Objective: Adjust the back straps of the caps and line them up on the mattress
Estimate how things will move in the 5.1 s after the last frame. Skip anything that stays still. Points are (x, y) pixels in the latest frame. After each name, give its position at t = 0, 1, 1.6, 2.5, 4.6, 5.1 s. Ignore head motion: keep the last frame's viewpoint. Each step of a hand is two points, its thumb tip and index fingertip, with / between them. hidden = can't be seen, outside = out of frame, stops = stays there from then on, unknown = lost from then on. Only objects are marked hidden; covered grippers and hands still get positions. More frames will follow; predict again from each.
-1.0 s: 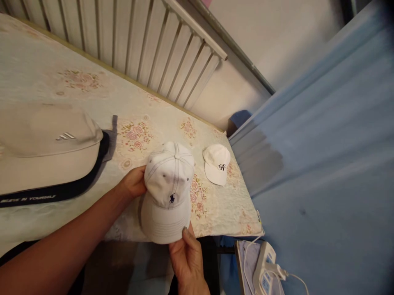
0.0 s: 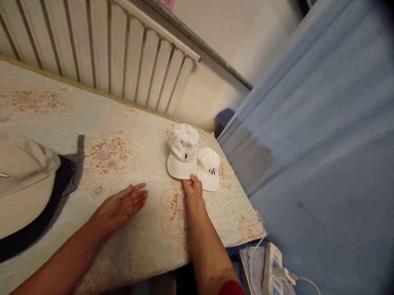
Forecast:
white cap with dark polo-player logo: (183, 152) (180, 164) stops
beige cap with three-stripe logo: (22, 180) (22, 180) (22, 180) (22, 180) (16, 194) (10, 188)
left hand: (137, 189)/(144, 185) (140, 192)/(147, 188) (142, 194)/(149, 191) (144, 196)/(150, 190) unknown
right hand: (190, 174)/(193, 169) (191, 184)/(193, 181) (191, 192)/(194, 191) (180, 193)/(180, 191) (35, 212)/(43, 192) (5, 204)/(18, 195)

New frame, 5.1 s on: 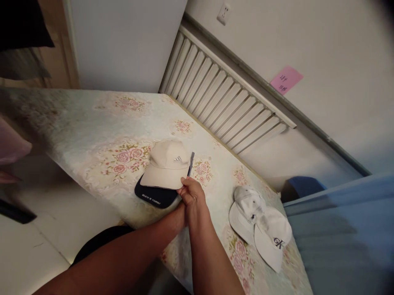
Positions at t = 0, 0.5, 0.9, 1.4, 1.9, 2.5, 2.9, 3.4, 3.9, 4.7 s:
beige cap with three-stripe logo: (167, 165) (195, 154) (211, 202) (216, 215) (225, 235) (224, 238) (222, 241) (222, 241) (222, 245) (217, 245)
right hand: (180, 177)/(181, 175) (206, 178)/(209, 171) (225, 224)/(225, 217) (235, 238)/(232, 228) (256, 245)/(251, 235) (257, 244)/(250, 234) (259, 246)/(252, 239) (257, 246)/(251, 238) (254, 249)/(250, 237) (250, 246)/(244, 231)

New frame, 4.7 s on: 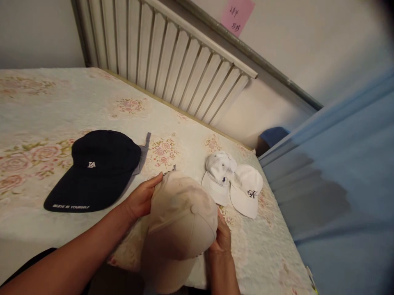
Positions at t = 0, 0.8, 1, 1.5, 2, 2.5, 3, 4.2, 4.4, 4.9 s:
right hand: (213, 214)/(208, 201) (218, 212)/(212, 205) (218, 211)/(213, 206) stops

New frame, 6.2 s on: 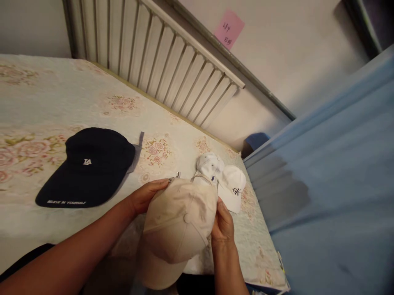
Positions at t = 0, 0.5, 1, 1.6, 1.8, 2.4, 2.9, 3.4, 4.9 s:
beige cap with three-stripe logo: (177, 227) (181, 228) (175, 234) (178, 250) (178, 253) (181, 254) (182, 253) (181, 255) (178, 258)
left hand: (172, 183)/(177, 186) (175, 185)/(180, 185) (178, 218)/(170, 217) (175, 251)/(176, 247) (179, 255)/(179, 250) (184, 253)/(189, 240) (183, 253)/(187, 245) (178, 257)/(184, 249) (164, 260)/(166, 248)
right hand: (219, 201)/(213, 192) (225, 192)/(222, 185) (206, 228)/(207, 230) (194, 254)/(192, 257) (190, 256)/(189, 259) (192, 259)/(193, 262) (188, 260)/(189, 261) (194, 251)/(187, 261) (188, 265)/(188, 264)

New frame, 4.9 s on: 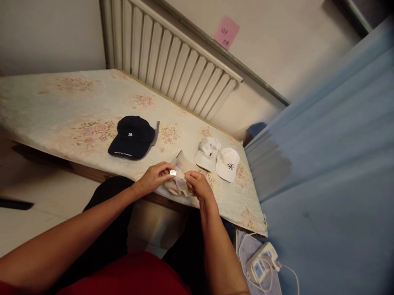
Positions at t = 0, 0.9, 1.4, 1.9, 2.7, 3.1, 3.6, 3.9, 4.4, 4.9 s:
left hand: (174, 175)/(175, 172) (175, 177)/(176, 174) (176, 178)/(177, 175) (178, 178)/(179, 175) (176, 178)/(178, 174) (177, 178)/(179, 170) (177, 167)/(175, 169) (178, 165)/(174, 168) (182, 168)/(179, 169) (181, 166)/(179, 168)
right hand: (185, 176)/(186, 180) (182, 176)/(185, 181) (180, 177)/(181, 180) (179, 177)/(181, 180) (183, 178)/(183, 182) (183, 177)/(183, 181) (187, 191)/(186, 184) (193, 190)/(192, 187) (184, 177)/(186, 171) (182, 175)/(183, 172)

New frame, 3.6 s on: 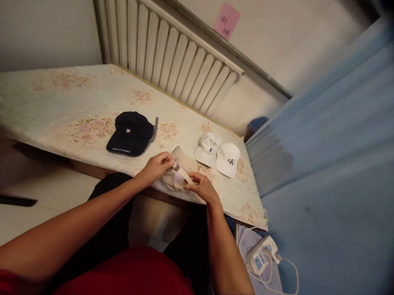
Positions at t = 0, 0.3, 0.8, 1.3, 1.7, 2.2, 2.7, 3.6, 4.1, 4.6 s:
left hand: (175, 163)/(173, 165) (176, 161)/(173, 163) (180, 164)/(178, 165) (180, 162)/(178, 164) (177, 160)/(176, 161) (175, 164)/(172, 165) (173, 165)/(172, 166) (175, 164)/(174, 165) (176, 160)/(176, 162) (182, 170)/(183, 170)
right hand: (186, 186)/(185, 180) (192, 186)/(191, 183) (183, 172)/(184, 167) (181, 170)/(182, 168) (182, 172)/(184, 170) (183, 173)/(185, 170) (184, 172)/(184, 168) (186, 170)/(187, 167) (187, 169)/(187, 166) (182, 172)/(182, 172)

